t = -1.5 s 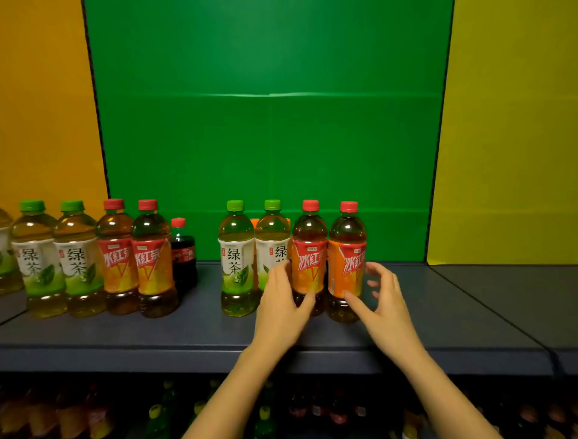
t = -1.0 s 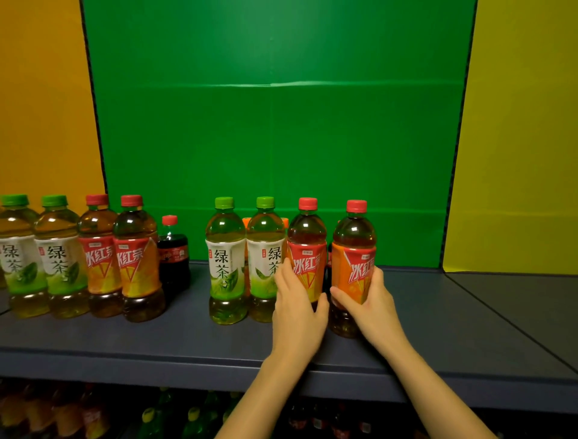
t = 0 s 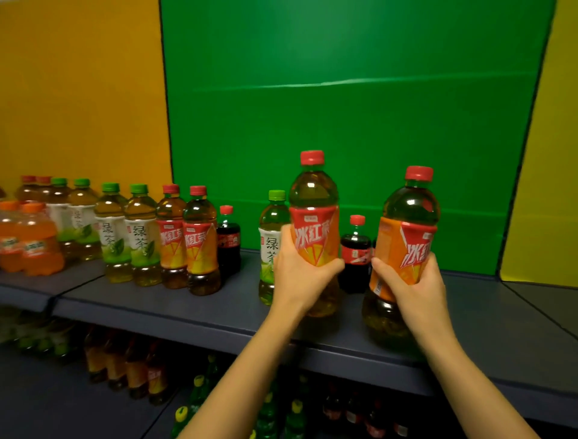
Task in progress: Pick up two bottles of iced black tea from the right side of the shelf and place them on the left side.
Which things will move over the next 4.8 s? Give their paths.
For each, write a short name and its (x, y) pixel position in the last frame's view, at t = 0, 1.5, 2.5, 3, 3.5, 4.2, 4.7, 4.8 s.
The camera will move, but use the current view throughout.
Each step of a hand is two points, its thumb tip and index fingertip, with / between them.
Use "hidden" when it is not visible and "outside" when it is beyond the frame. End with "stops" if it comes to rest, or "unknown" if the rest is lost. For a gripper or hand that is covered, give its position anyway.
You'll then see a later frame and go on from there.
red-capped iced black tea bottle: (314, 235) outside outside outside outside (65, 230) (16, 221) (16, 221)
red-capped iced black tea bottle: (405, 253) outside (6, 216) (81, 218) (48, 210) stops
left hand: (347, 261)/(316, 230) outside outside outside (3, 246)/(24, 223) (73, 250)/(80, 225) outside outside
right hand: (370, 261)/(395, 246) outside (6, 229)/(38, 215) (70, 231)/(102, 222) (63, 240)/(80, 228) (22, 241)/(15, 234) outside/(12, 220) outside/(22, 217)

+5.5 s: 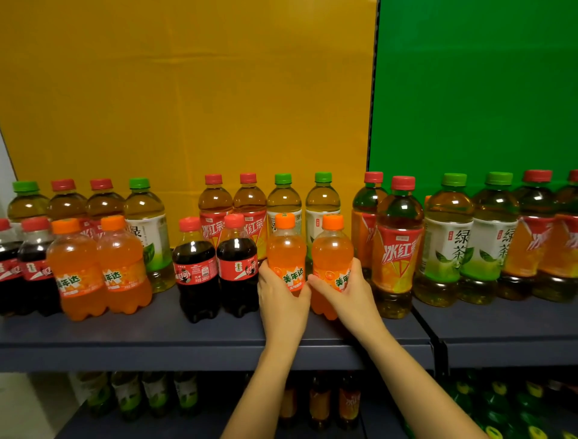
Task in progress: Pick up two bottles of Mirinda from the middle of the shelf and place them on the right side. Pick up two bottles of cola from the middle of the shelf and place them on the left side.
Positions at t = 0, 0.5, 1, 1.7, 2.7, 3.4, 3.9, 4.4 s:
orange Mirinda bottle: (286, 264) (297, 277) (446, 292) outside outside outside stops
orange Mirinda bottle: (331, 266) (350, 281) outside outside outside outside stops
left hand: (309, 278)/(272, 258) (332, 292)/(297, 274) (501, 308)/(455, 275) outside outside outside outside outside
right hand: (307, 275)/(330, 255) (327, 287)/(343, 265) (557, 317)/(553, 283) outside outside outside outside outside

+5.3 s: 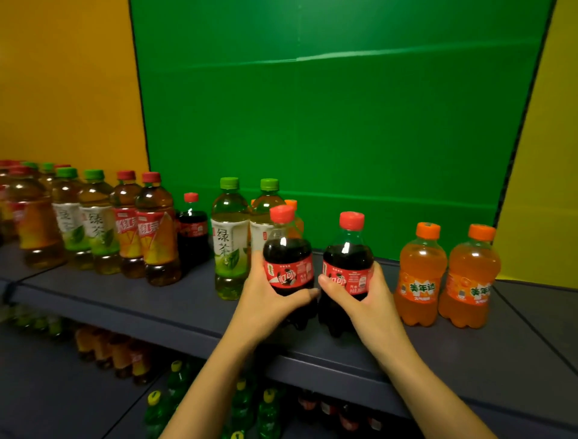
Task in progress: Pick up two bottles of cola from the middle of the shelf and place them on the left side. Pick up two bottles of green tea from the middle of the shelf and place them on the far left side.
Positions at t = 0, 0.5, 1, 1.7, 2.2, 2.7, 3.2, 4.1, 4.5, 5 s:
small red-label cola bottle: (288, 268) (134, 256) (128, 257) (156, 253) (167, 250) (167, 250) (167, 250) (167, 250) hidden hidden
small red-label cola bottle: (347, 273) (199, 256) (190, 243) (192, 229) (191, 226) (191, 226) (191, 226) (191, 226) hidden hidden
green-capped green tea bottle: (230, 238) (230, 238) (230, 238) (230, 238) (230, 238) (228, 238) (228, 245) outside outside outside
green-capped green tea bottle: (267, 226) (267, 226) (267, 226) (267, 226) (267, 226) (269, 241) (279, 251) (41, 240) outside outside
left hand: (320, 295)/(288, 246) (164, 281)/(135, 244) (149, 279)/(128, 248) (165, 276)/(149, 239) (177, 266)/(154, 239) (247, 244)/(218, 215) (241, 245)/(240, 237) outside outside outside
right hand: (318, 281)/(339, 257) (166, 262)/(198, 237) (169, 247)/(207, 231) (182, 228)/(206, 225) (211, 270)/(207, 261) (242, 262)/(281, 235) (251, 272)/(276, 249) outside/(47, 232) outside outside

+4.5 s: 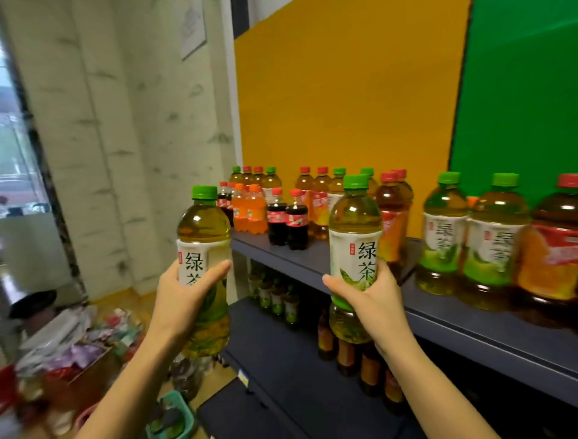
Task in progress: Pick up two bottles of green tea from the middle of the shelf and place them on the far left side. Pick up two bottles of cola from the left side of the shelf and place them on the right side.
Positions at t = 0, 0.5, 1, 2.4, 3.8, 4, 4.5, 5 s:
green-capped green tea bottle: (204, 270) (165, 234) (156, 209) (215, 191) (198, 186) stops
green-capped green tea bottle: (355, 259) (244, 225) (203, 203) (208, 194) (203, 192) stops
small red-label cola bottle: (225, 204) (225, 204) (225, 204) (225, 204) (225, 203) (226, 203) (216, 204) (211, 205)
small red-label cola bottle: hidden (233, 201) (233, 201) (233, 201) (231, 202) (228, 202) (223, 205) (219, 205)
left hand: (234, 263)/(221, 260) (182, 229)/(175, 227) (167, 204)/(163, 201) (213, 188)/(220, 191) (224, 200)/(223, 187) (224, 201)/(224, 189) (215, 205)/(214, 189) (208, 202)/(213, 192)
right hand: (322, 277)/(347, 250) (224, 236)/(244, 221) (187, 211)/(207, 199) (198, 201)/(214, 195) (222, 196)/(232, 180) (219, 196)/(229, 179) (211, 199)/(222, 183) (205, 199)/(218, 190)

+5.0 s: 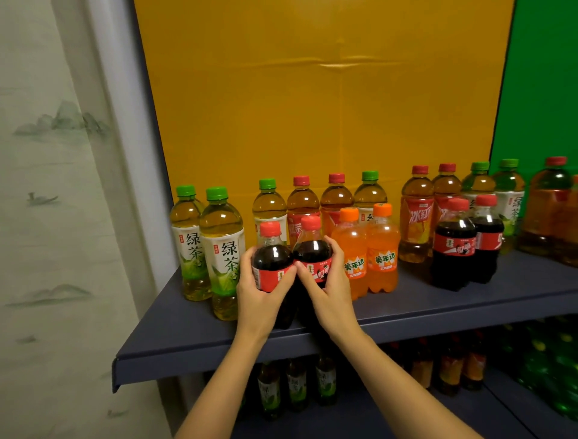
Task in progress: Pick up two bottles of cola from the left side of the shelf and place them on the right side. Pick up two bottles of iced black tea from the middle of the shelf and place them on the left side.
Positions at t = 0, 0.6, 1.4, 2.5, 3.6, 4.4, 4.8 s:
small red-label cola bottle: (272, 274) (402, 277) outside outside outside stops
small red-label cola bottle: (312, 266) (509, 290) outside outside outside outside outside
left hand: (296, 267)/(270, 243) (426, 270)/(403, 245) outside outside outside outside outside
right hand: (294, 264)/(319, 232) (507, 267)/(500, 249) outside outside outside outside outside

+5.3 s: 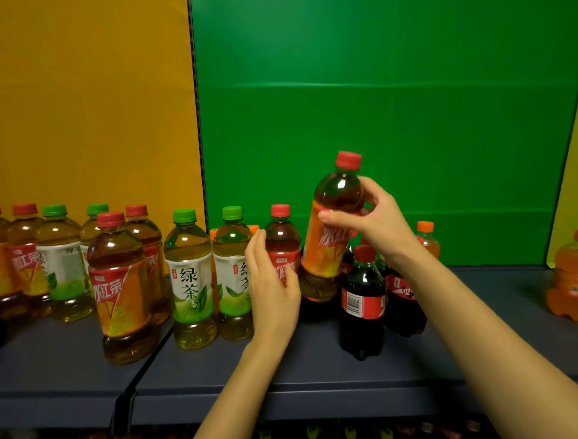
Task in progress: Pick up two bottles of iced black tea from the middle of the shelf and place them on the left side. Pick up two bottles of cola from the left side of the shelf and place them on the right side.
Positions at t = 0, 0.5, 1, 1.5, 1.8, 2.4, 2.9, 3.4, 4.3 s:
red-capped iced black tea bottle: (282, 264) (288, 264) (290, 268) (201, 284) outside outside outside (3, 289) outside
red-capped iced black tea bottle: (331, 227) (414, 186) (460, 256) (362, 280) (205, 307) outside (61, 286) (50, 282) (2, 284)
left hand: (285, 263)/(263, 226) (303, 257)/(264, 222) (318, 271)/(276, 252) (241, 263)/(205, 245) (33, 324)/outside outside outside (9, 287)/(22, 258) outside
right hand: (317, 219)/(331, 187) (412, 146)/(418, 132) (464, 219)/(469, 198) (352, 254)/(359, 224) (163, 287)/(194, 237) outside/(11, 242) (23, 265)/(85, 229) (29, 257)/(73, 219) outside

